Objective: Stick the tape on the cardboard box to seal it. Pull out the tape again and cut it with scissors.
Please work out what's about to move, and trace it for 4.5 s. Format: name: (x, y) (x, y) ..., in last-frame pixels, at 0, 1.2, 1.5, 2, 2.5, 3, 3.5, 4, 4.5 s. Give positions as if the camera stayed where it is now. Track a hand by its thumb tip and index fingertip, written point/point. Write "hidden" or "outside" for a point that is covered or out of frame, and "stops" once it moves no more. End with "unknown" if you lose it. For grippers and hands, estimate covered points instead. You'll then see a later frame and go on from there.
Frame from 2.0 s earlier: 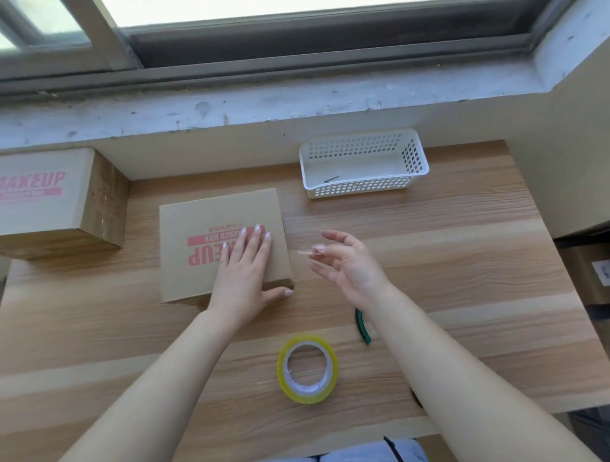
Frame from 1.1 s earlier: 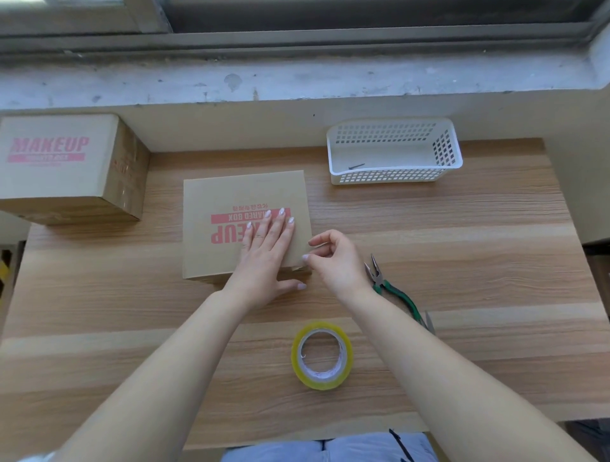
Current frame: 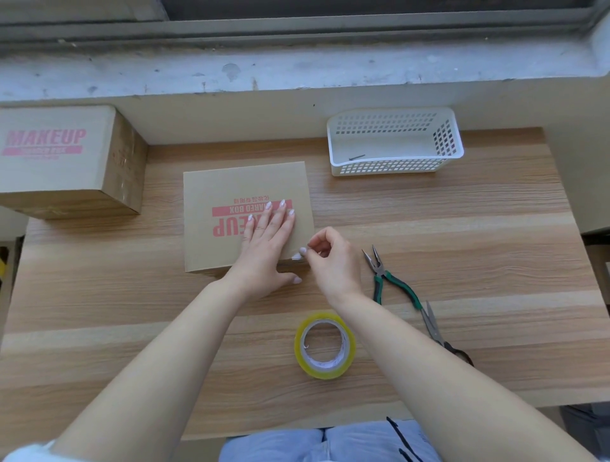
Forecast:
cardboard box with shipping label: (249, 218) (249, 217) (250, 216) (249, 219) (251, 213) (298, 193) (301, 203) stops
left hand: (300, 275)/(291, 206) (304, 256)/(287, 217) (304, 255)/(287, 208) (291, 241)/(287, 210) (242, 237)/(208, 210) (260, 215)/(265, 211) (268, 272)/(267, 266) (308, 339)/(295, 331) (307, 342)/(296, 322)
right hand: (302, 247)/(308, 246) (303, 250)/(323, 272) (306, 247)/(329, 266) (312, 232)/(321, 262) (313, 277)/(312, 225) (321, 247)/(313, 202) (336, 255)/(337, 196) (334, 329)/(347, 312) (339, 343)/(345, 344)

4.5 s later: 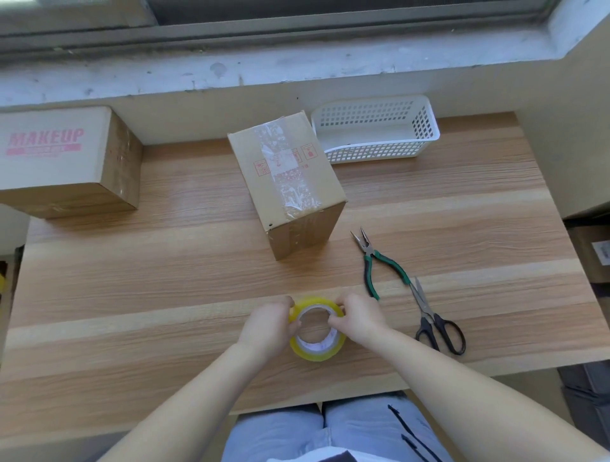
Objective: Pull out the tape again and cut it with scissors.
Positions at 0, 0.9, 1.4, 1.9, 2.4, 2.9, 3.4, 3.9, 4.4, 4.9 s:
yellowish packing tape roll: (317, 328) (310, 289) (327, 288) (323, 284) (317, 300) (320, 295) (313, 293) (310, 295) (308, 301) (306, 318)
left hand: (300, 316)/(290, 299) (297, 263)/(302, 282) (316, 268)/(322, 277) (318, 273)/(315, 267) (310, 279)/(315, 278) (311, 272)/(319, 265) (315, 284)/(315, 253) (316, 289)/(317, 257) (315, 291)/(315, 269) (311, 299)/(309, 289)
right hand: (332, 316)/(337, 318) (310, 311)/(317, 295) (323, 260)/(325, 283) (317, 272)/(323, 272) (311, 284)/(307, 271) (320, 263)/(321, 267) (303, 267)/(312, 261) (314, 254)/(317, 267) (310, 272)/(318, 275) (306, 284)/(316, 287)

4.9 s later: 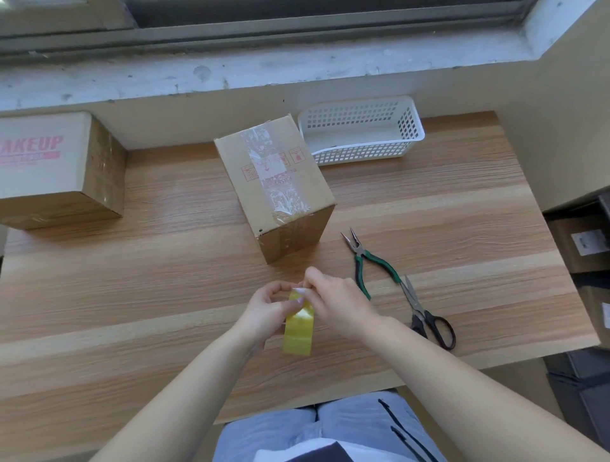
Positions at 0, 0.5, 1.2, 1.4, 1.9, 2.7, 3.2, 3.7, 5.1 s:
yellowish packing tape roll: (299, 322) (295, 324) (300, 313) (301, 310) (302, 311) (305, 319) stops
black-handled scissors: (423, 315) (423, 315) (423, 318) (424, 317) (428, 324) (383, 312) (371, 304) (360, 298) (343, 289)
left hand: (303, 302)/(301, 293) (301, 293)/(308, 288) (306, 274)/(309, 279) (309, 298)/(307, 280) (307, 275)/(305, 277) (314, 277)/(299, 286) (313, 286)/(299, 294) (314, 284)/(300, 293) (312, 279)/(300, 289)
right hand: (298, 288)/(308, 291) (302, 288)/(302, 288) (428, 340)/(448, 326) (421, 327)/(448, 322) (417, 341)/(438, 330) (360, 343)/(368, 294) (360, 319)/(361, 283) (351, 310)/(350, 276) (340, 309)/(341, 274)

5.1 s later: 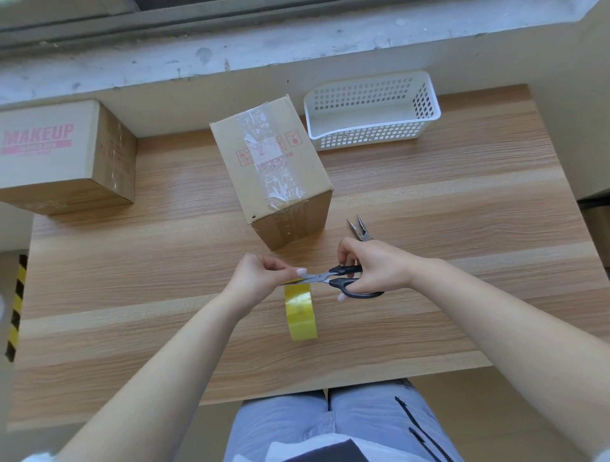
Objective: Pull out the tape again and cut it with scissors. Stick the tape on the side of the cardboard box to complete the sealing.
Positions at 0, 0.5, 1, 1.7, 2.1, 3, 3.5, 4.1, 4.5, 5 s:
yellowish packing tape roll: (301, 311) (300, 309) (301, 309) (301, 315) (301, 315) (300, 318) (281, 285) (263, 295) stops
black-handled scissors: (334, 279) (332, 274) (336, 273) (435, 259) (410, 257) stops
short piece of clear tape: hidden hidden (294, 269) (303, 265) (319, 279) (334, 252) (329, 249) (294, 255) (270, 258) (252, 233)
left hand: (308, 267)/(297, 277) (305, 264)/(298, 274) (298, 259)/(290, 270) (305, 260)/(302, 264) (317, 270)/(312, 272) (312, 299)/(306, 249) (305, 313)/(282, 299) (297, 302)/(276, 300) (266, 239)/(269, 254) (246, 219)/(247, 231)
right hand: (337, 298)/(341, 263) (340, 292)/(342, 262) (339, 296)/(349, 266) (435, 277)/(451, 271) (330, 279)/(338, 246) (336, 251)/(341, 248) (335, 252)/(331, 241) (303, 257)/(311, 254) (277, 251)/(284, 251) (254, 220)/(264, 225)

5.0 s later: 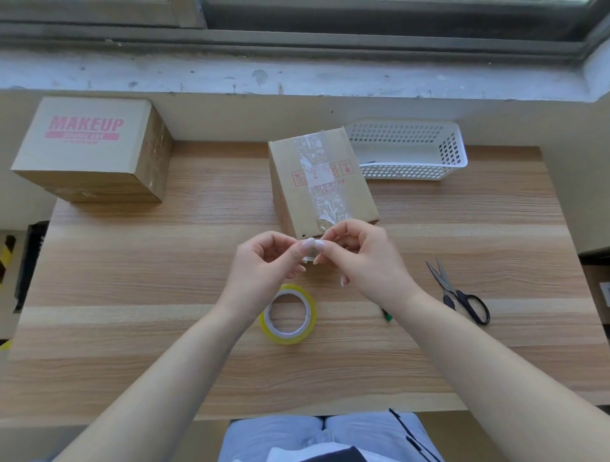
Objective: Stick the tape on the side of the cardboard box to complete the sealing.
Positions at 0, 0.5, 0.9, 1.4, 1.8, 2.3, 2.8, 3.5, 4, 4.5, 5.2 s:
cardboard box with shipping label: (322, 193) (322, 193) (322, 193) (322, 193) (322, 193) (322, 193) (322, 193) (322, 193) (321, 190) (313, 185) (315, 201)
short piece of clear tape: (310, 251) (309, 235) (310, 233) (309, 232) (308, 234) (302, 239) (305, 238) (308, 238) hidden hidden hidden
left hand: (310, 238)/(303, 249) (307, 223)/(301, 223) (303, 221)/(292, 220) (303, 219)/(290, 223) (302, 220)/(289, 227) (302, 224)/(287, 249) (302, 222)/(291, 250) (322, 248)/(288, 241) (264, 213)/(263, 233) (246, 210)/(261, 218) (265, 175)/(251, 155)
right hand: (314, 240)/(321, 246) (312, 223)/(318, 229) (314, 220)/(320, 226) (311, 220)/(321, 226) (312, 218)/(337, 214) (305, 234)/(301, 212) (317, 229)/(307, 210) (314, 229)/(306, 205) (291, 238)/(303, 193) (340, 172)/(366, 147) (394, 158)/(367, 174)

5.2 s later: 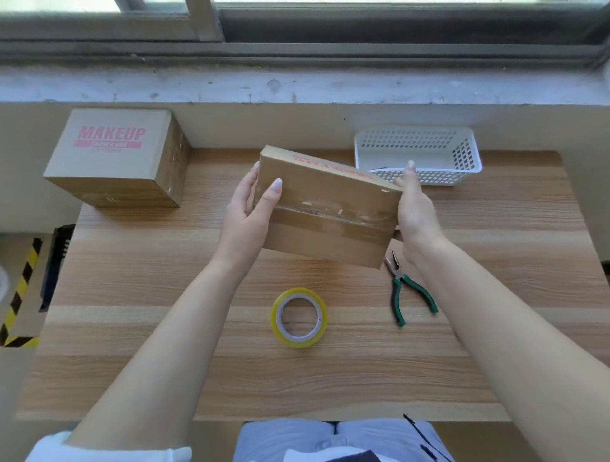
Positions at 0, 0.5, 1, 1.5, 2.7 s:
cardboard box with shipping label: (327, 207) (330, 208) (328, 208) (313, 184) (315, 209)
left hand: (279, 181)/(266, 162) (277, 180)/(276, 165) (278, 182)/(283, 170) (247, 166)/(263, 187) (279, 184)/(261, 204)
right hand: (406, 164)/(379, 180) (392, 171)/(387, 177) (394, 162)/(383, 189) (359, 178)/(370, 146) (355, 185)/(363, 190)

